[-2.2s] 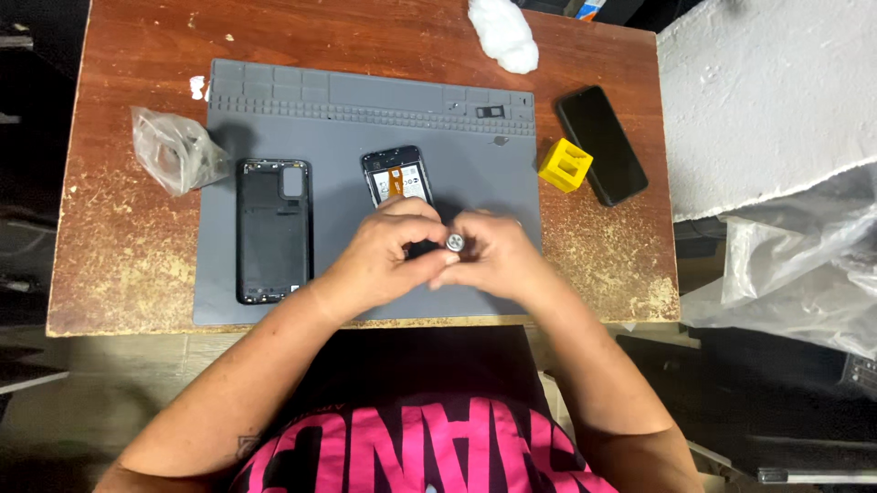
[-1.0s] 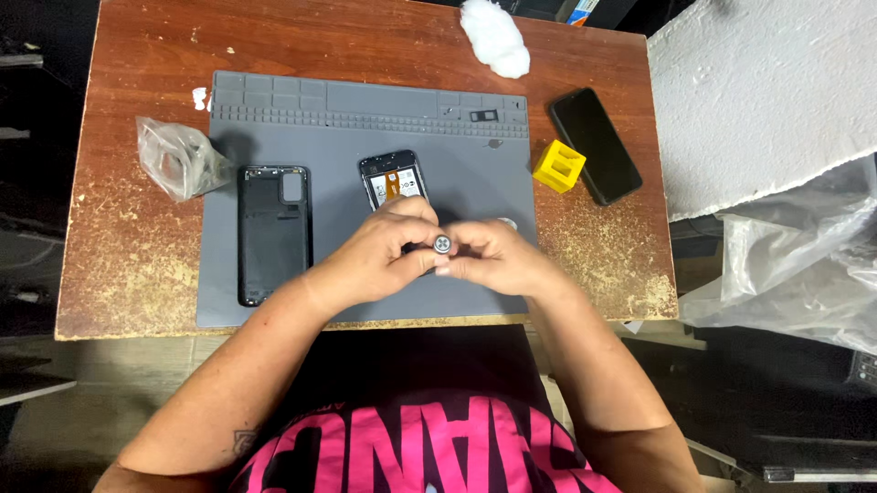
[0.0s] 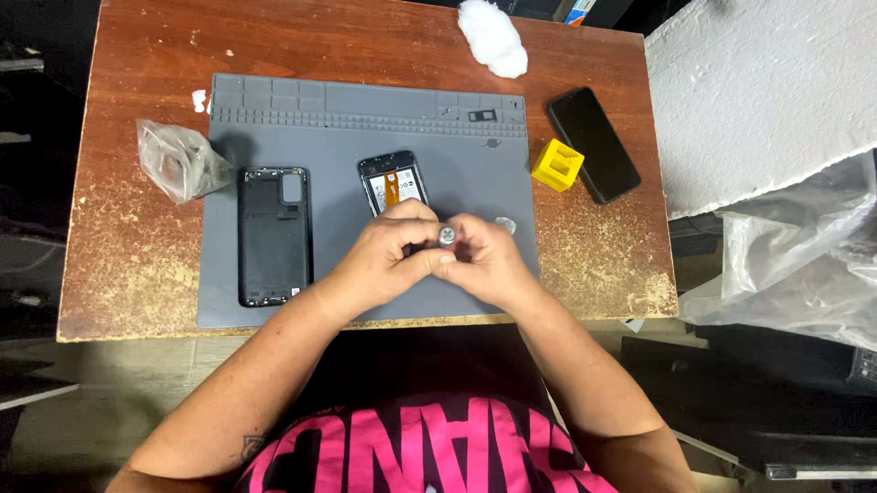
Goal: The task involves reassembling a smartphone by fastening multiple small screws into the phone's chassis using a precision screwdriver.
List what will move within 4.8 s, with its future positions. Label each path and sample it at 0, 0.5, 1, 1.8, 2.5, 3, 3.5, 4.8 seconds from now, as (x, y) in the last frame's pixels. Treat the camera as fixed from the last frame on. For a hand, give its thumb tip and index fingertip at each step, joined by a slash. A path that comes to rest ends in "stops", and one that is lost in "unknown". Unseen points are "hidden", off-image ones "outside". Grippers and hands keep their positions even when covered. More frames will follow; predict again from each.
silver precision screwdriver: (447, 240) (452, 244) (477, 267) (473, 281) (473, 279) (475, 281) (502, 270) (494, 269)
left hand: (454, 257)/(448, 251) (418, 256)/(428, 248) (416, 274)/(425, 255) (417, 275)/(425, 258) (416, 274)/(424, 260) (416, 275)/(423, 261) (418, 276)/(429, 270) (415, 277)/(431, 272)
right hand: (424, 266)/(448, 253) (427, 264)/(439, 244) (457, 274)/(466, 259) (455, 288)/(470, 274) (455, 285)/(469, 273) (456, 287)/(469, 275) (482, 278)/(495, 264) (473, 275)/(487, 261)

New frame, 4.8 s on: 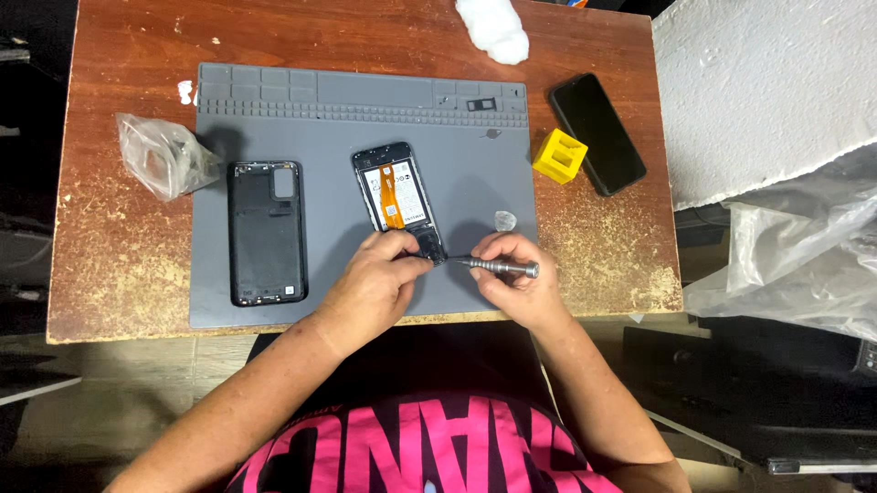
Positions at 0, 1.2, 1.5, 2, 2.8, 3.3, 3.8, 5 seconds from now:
left hand: (412, 275)/(429, 269) (412, 276)/(429, 270) (412, 276)/(428, 269) (412, 275)/(429, 271) (440, 270)/(444, 260) (435, 265)/(437, 263) stops
right hand: (472, 273)/(486, 258) (469, 264)/(484, 251) (471, 260)/(485, 250) (471, 255)/(485, 245) (470, 262)/(486, 250) (469, 264)/(484, 253) (467, 265)/(484, 252) (484, 249)/(488, 239)

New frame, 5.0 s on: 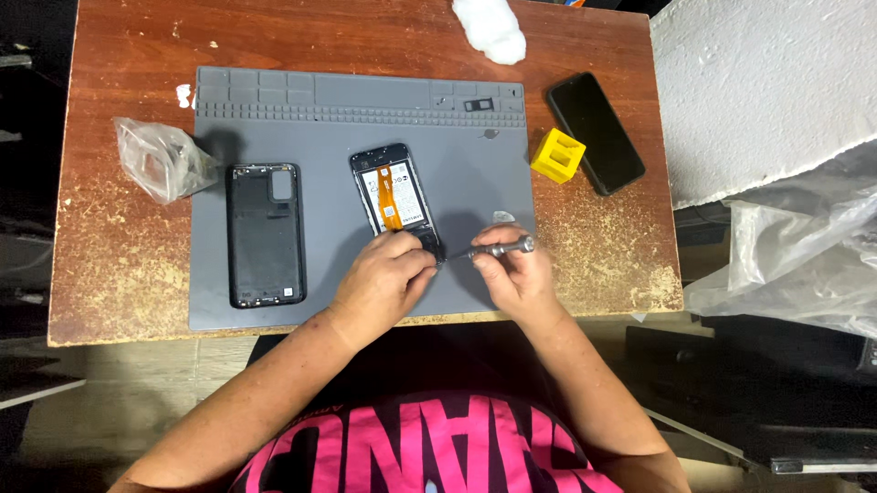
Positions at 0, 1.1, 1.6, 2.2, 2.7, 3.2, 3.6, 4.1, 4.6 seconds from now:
silver precision screwdriver: (495, 249) (481, 250) (474, 249) (453, 235) (456, 240) (465, 239) (465, 242) (459, 241) (470, 242)
left hand: (432, 267)/(432, 264) (431, 267)/(433, 267) (479, 262)/(469, 249) (469, 251)/(464, 242) (467, 261)/(476, 202) (455, 253)/(481, 193) (462, 257)/(482, 221) (457, 256)/(469, 230) (425, 265)/(437, 249)
right hand: (481, 249)/(485, 239) (455, 255)/(465, 238) (446, 250)/(468, 249) (437, 257)/(462, 246) (440, 263)/(454, 218) (451, 263)/(471, 182) (449, 262)/(455, 194) (451, 264)/(458, 193) (439, 256)/(457, 232)

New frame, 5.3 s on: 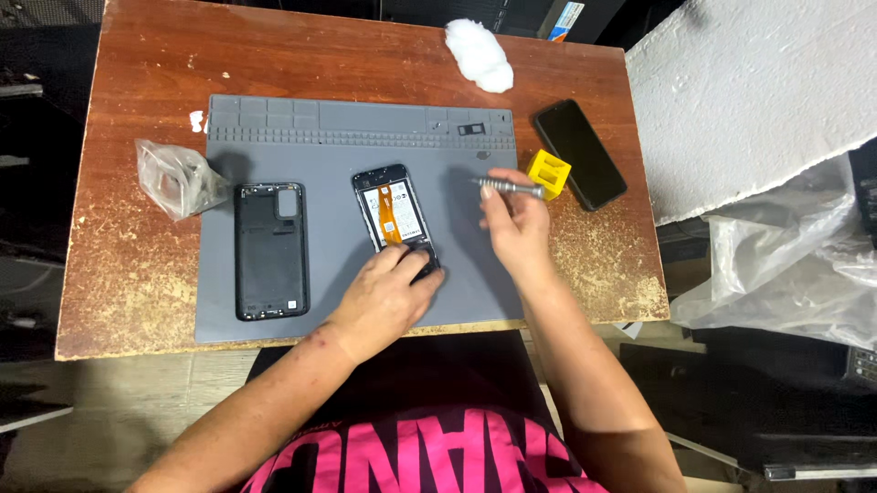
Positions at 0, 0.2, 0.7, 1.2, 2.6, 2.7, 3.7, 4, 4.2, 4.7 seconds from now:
silver precision screwdriver: (507, 186) (494, 149) (468, 145) (462, 147) (481, 264) (474, 265) (468, 266) (467, 265) (468, 265) (471, 274)
left hand: (433, 287)/(439, 274) (425, 293)/(433, 276) (399, 299)/(402, 286) (398, 299)/(399, 288) (401, 302)/(406, 289) (400, 301)/(407, 288) (395, 303)/(407, 290) (398, 303)/(410, 289) (400, 303)/(416, 288) (402, 295)/(414, 281)
right hand: (485, 191)/(486, 176) (477, 150)/(483, 139) (459, 147)/(470, 136) (452, 150)/(461, 139) (468, 272)/(473, 257) (461, 276)/(467, 262) (455, 273)/(465, 260) (453, 274)/(463, 262) (453, 274)/(462, 261) (455, 282)/(465, 267)

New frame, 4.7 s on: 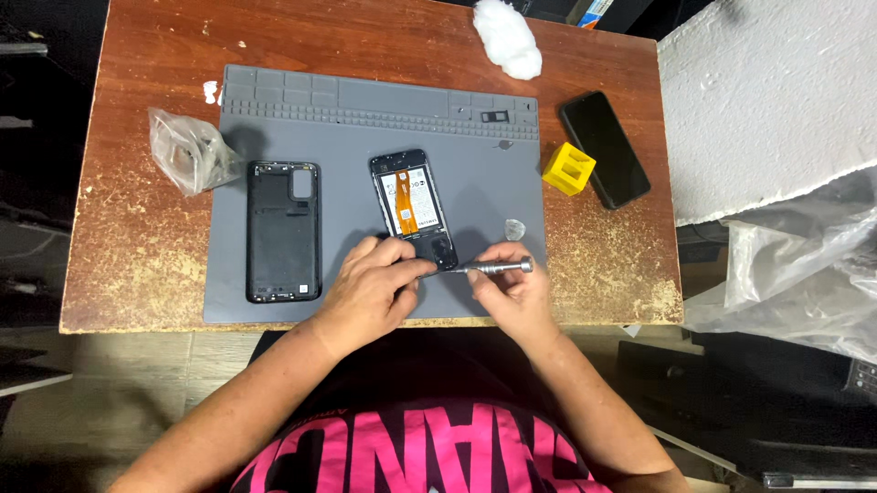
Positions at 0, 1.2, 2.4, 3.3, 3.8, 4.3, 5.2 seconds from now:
silver precision screwdriver: (488, 267) (479, 249) (452, 247) (463, 255) (454, 252) (462, 252) (462, 243)
left hand: (416, 285)/(429, 271) (415, 285)/(425, 272) (446, 260)/(462, 240) (452, 261)/(465, 256) (464, 270)/(476, 237) (455, 264)/(461, 255) (455, 267)/(454, 230)
right hand: (471, 274)/(481, 260) (461, 259)/(468, 246) (431, 274)/(439, 209) (443, 279)/(448, 210) (442, 270)/(448, 209) (445, 272)/(456, 203) (435, 267)/(452, 208)

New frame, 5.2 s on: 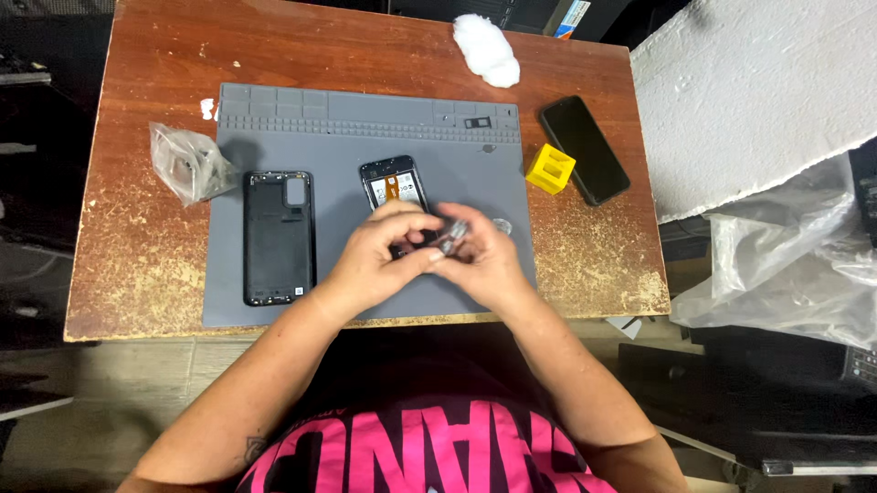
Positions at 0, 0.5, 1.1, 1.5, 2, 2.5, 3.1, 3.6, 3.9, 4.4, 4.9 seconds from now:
silver precision screwdriver: (449, 238) (531, 196) (517, 183) (516, 186) (515, 148) (489, 140) (497, 142) (485, 243) (478, 247) (473, 248) (468, 256)
left hand: (443, 260)/(440, 225) (415, 280)/(424, 270) (409, 280)/(416, 277) (406, 277)/(411, 268) (405, 276)/(414, 273) (410, 276)/(414, 273) (404, 277)/(406, 274) stops
right hand: (424, 264)/(439, 207) (503, 194)/(512, 186) (513, 171)/(512, 177) (512, 176)/(509, 177) (499, 147)/(506, 139) (475, 144)/(484, 133) (481, 141)/(488, 131) (477, 240)/(470, 240) (459, 249)/(459, 251) (451, 250)/(453, 251) (450, 253)/(452, 249)

